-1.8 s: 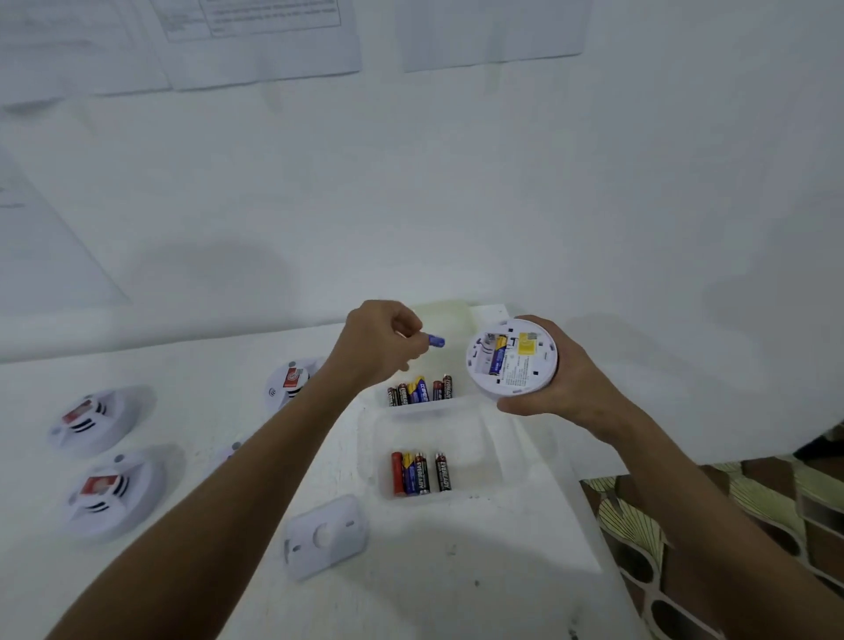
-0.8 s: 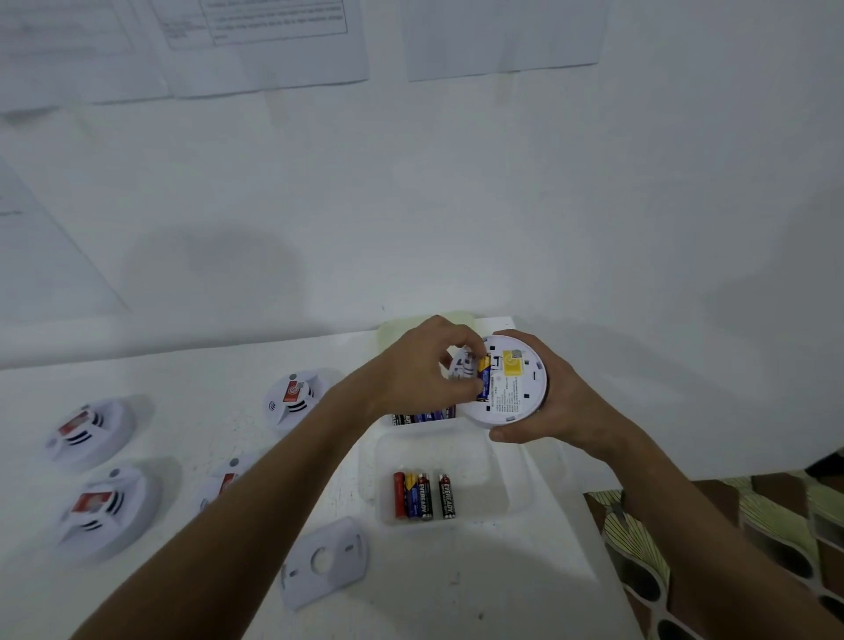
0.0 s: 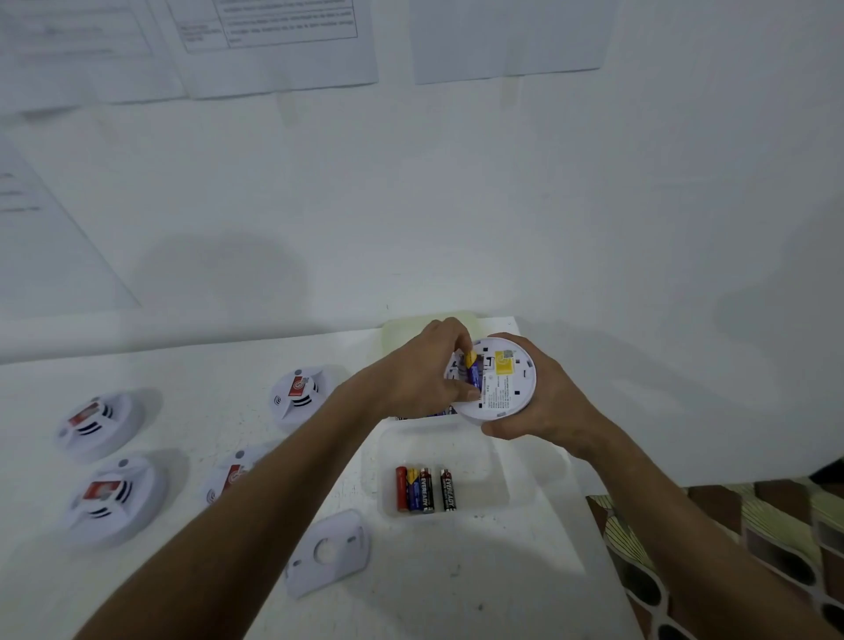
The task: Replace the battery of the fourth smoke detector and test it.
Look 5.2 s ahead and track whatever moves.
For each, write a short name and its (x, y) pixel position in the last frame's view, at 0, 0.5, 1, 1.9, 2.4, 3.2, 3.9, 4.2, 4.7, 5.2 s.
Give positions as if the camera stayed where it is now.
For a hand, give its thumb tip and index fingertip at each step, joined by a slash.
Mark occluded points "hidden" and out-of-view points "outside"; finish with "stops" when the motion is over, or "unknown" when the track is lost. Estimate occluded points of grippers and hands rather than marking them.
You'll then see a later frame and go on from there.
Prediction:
white round smoke detector: (492, 379) (523, 379) (531, 399) (557, 480) (565, 472) (559, 474) (553, 471) (555, 474) (559, 475) (553, 469)
blue and yellow battery: (472, 371) (455, 357) (446, 402) (454, 399) stops
black and silver battery: (447, 490) (447, 490) (447, 490) (450, 499) (492, 427) (541, 476) (538, 470) (540, 474) (545, 474) (537, 467)
black and silver battery: (426, 490) (426, 490) (426, 490) (426, 490) (426, 490) (426, 490) (426, 490) (426, 490) (431, 494) (487, 411)
left hand: (476, 384)/(469, 352) (456, 341)/(447, 337) (452, 381)/(439, 381) (462, 483)/(434, 473) (497, 407)/(488, 402) (535, 534)/(542, 433) (439, 471)/(434, 442) (438, 483)/(418, 452) (453, 480)/(432, 468) (492, 401)/(488, 393)
right hand: (482, 429)/(481, 349) (513, 431)/(516, 351) (521, 452)/(524, 368) (553, 550)/(546, 443) (558, 542)/(556, 434) (552, 539)/(541, 438) (546, 538)/(538, 432) (550, 541)/(542, 438) (554, 541)/(548, 437) (547, 536)/(540, 429)

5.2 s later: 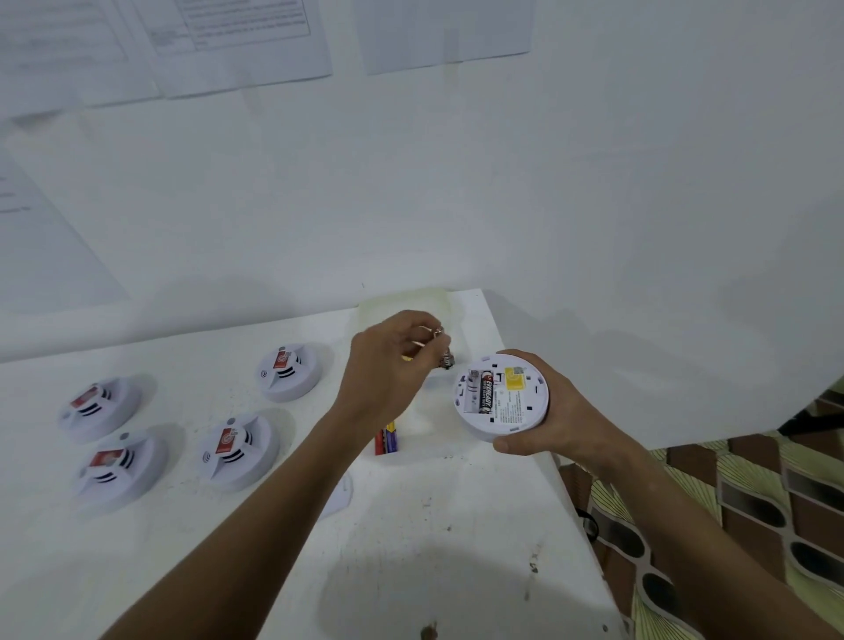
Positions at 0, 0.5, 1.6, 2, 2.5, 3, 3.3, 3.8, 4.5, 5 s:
white round smoke detector: (501, 396) (483, 395) (390, 415) (388, 423) (343, 428) (300, 426) (294, 426) (281, 424) (262, 414) (261, 408)
white mounting plate: (338, 495) (338, 495) (338, 495) (306, 499) (301, 424) (278, 424) (276, 423) (264, 421) (250, 410) hidden
black and silver battery: (485, 392) (465, 391) (376, 416) (370, 426) hidden hidden hidden hidden hidden hidden
black and silver battery: (443, 351) (447, 394) (342, 432) (332, 445) hidden hidden hidden hidden hidden hidden
left hand: (444, 340)/(440, 333) (454, 401)/(453, 393) (331, 500)/(309, 448) (321, 522)/(286, 515) (320, 456)/(310, 406) (290, 446)/(291, 383) (278, 445)/(285, 384) (252, 456)/(278, 385) (231, 449)/(233, 374) (224, 485)/(224, 372)
right hand: (497, 448)/(491, 365) (477, 446)/(468, 368) (397, 474)/(372, 387) (395, 484)/(369, 396) (347, 491)/(325, 392) (298, 488)/(282, 391) (296, 483)/(275, 392) (289, 479)/(266, 389) (266, 474)/(259, 370) (256, 465)/(251, 375)

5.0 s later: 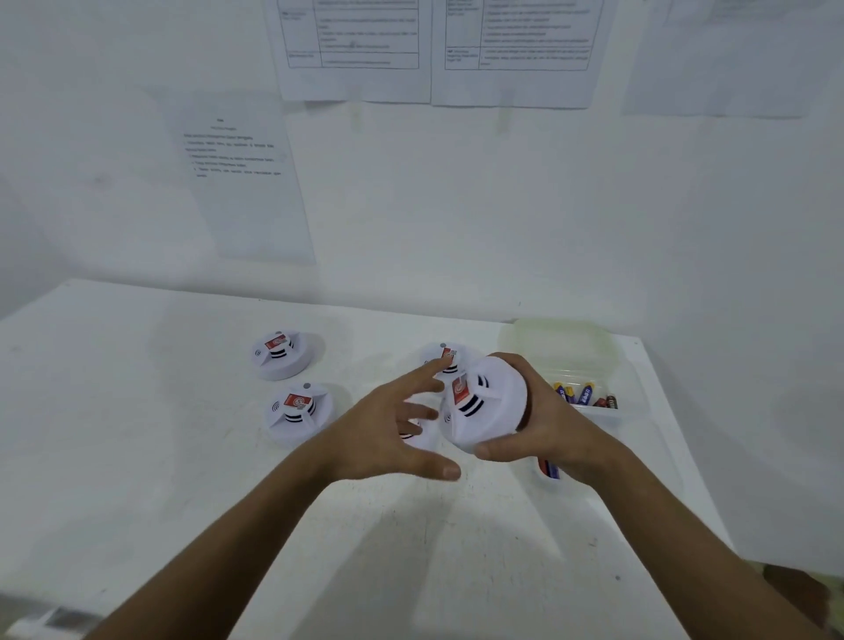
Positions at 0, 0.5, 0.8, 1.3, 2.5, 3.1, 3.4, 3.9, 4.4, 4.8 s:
white round smoke detector: (485, 402) (398, 385) (315, 363) (206, 334) (146, 276) (155, 267) (155, 260) (151, 257) (162, 263) (159, 259)
left hand: (461, 466)/(460, 361) (431, 447)/(441, 369) (398, 441)/(414, 370) (349, 422)/(371, 361) (325, 389)/(352, 325) (330, 380)/(354, 316) stops
right hand: (478, 455)/(475, 369) (441, 467)/(444, 367) (415, 452)/(421, 358) (374, 440)/(385, 353) (346, 409)/(366, 327) (346, 398)/(369, 322) stops

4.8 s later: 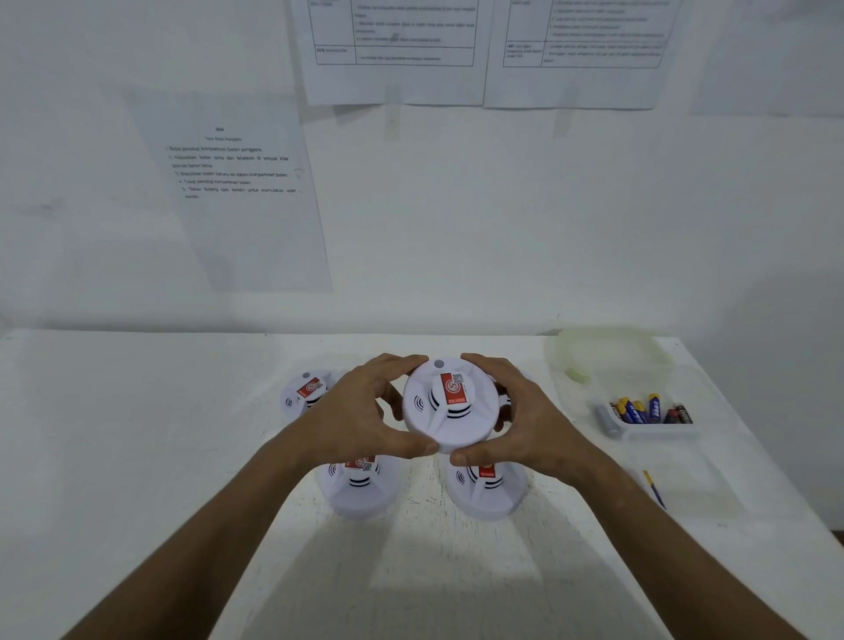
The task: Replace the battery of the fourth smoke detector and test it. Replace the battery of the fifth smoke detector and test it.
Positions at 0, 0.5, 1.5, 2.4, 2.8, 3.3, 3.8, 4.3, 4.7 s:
white round smoke detector: (451, 404) (437, 385) (416, 388) (422, 393) stops
white round smoke detector: (509, 380) (509, 380) (509, 380) (515, 387) (564, 358) (628, 372) (649, 394) (652, 436) (741, 482)
white mounting plate: hidden hidden hidden hidden hidden (601, 365) (621, 385) (631, 419) (578, 515)
left hand: (438, 441)/(442, 357) (424, 419)/(425, 346) (401, 410)/(399, 372) (509, 425)/(492, 389) (549, 394)/(538, 312) (616, 424)/(602, 324) (631, 419)/(617, 354) (652, 463)/(615, 406) (604, 566)/(560, 518)
right hand: (452, 458)/(456, 363) (440, 433)/(442, 349) (421, 426)/(423, 379) (521, 430)/(521, 375) (556, 404)/(556, 310) (628, 429)/(609, 339) (637, 452)/(623, 351) (647, 496)/(631, 390) (738, 553)/(719, 442)

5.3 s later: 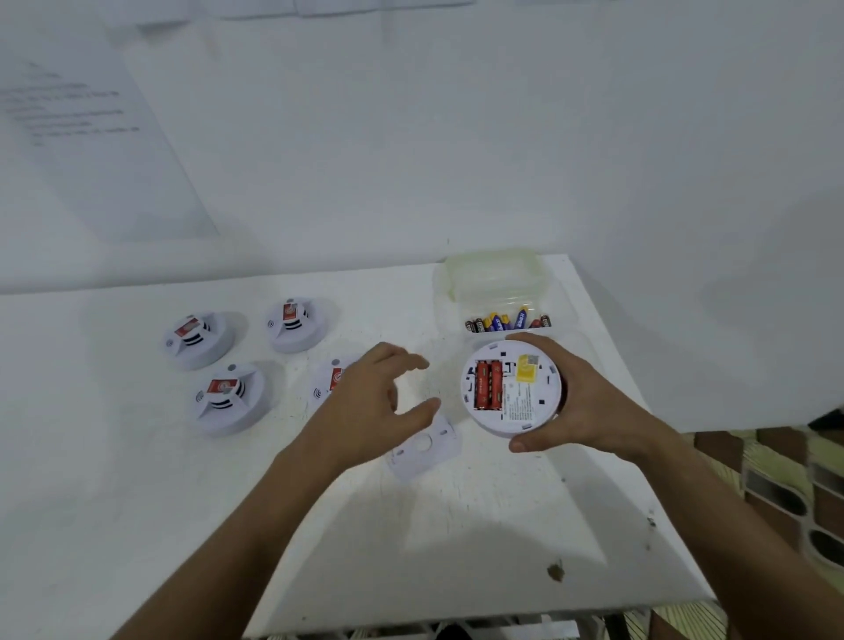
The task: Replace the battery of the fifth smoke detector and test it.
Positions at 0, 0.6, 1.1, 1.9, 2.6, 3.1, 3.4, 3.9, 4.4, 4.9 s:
white round smoke detector: (512, 387) (514, 373) (517, 371) (603, 324) (626, 317) (618, 318) (618, 319) (616, 323) (614, 313) (606, 313)
red battery: (481, 384) (483, 370) (487, 367) (580, 309) (514, 313) (518, 322) (518, 325) (523, 319) hidden hidden
red battery: (496, 385) (498, 369) (501, 368) (598, 316) (625, 305) (615, 306) (616, 307) (612, 310) (608, 300) (604, 303)
left hand: (440, 400)/(434, 363) (477, 392)/(487, 350) (490, 390)/(496, 348) (570, 308)/(562, 315) (512, 289)/(512, 302) (531, 316)/(529, 310) (535, 316)/(526, 311) (540, 321)/(526, 316) (593, 303)/(604, 281) (593, 328)/(593, 287)
right hand: (515, 451)/(501, 349) (511, 433)/(501, 330) (514, 426)/(507, 331) (592, 376)/(599, 294) (619, 361)/(625, 288) (610, 361)/(616, 292) (613, 361)/(617, 294) (612, 367)/(616, 300) (608, 359)/(609, 280) (601, 360)/(601, 282)

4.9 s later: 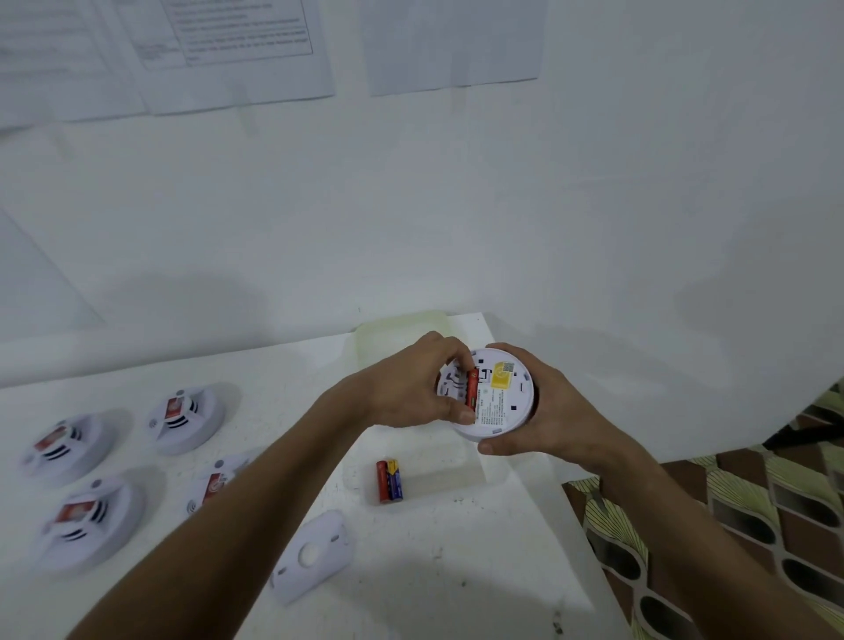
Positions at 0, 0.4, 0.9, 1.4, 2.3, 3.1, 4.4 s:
white round smoke detector: (489, 392) (490, 382) (513, 379) (504, 386) (493, 443) (481, 430) (474, 439)
red battery: (472, 389) (468, 364) (424, 393) (422, 392) (422, 392) hidden hidden
blue and yellow battery: (394, 480) (394, 480) (394, 480) (394, 480) (394, 478) (422, 401) (442, 428)
left hand: (473, 411)/(473, 365) (476, 356)/(463, 344) (424, 379)/(419, 372) (419, 372)/(410, 362) (412, 473)/(385, 454) (431, 392)/(420, 388) (448, 452)/(431, 405)
right hand: (483, 448)/(479, 360) (482, 432)/(481, 349) (504, 429)/(508, 354) (499, 440)/(499, 363) (493, 508)/(484, 414) (478, 496)/(470, 396) (474, 502)/(461, 408)

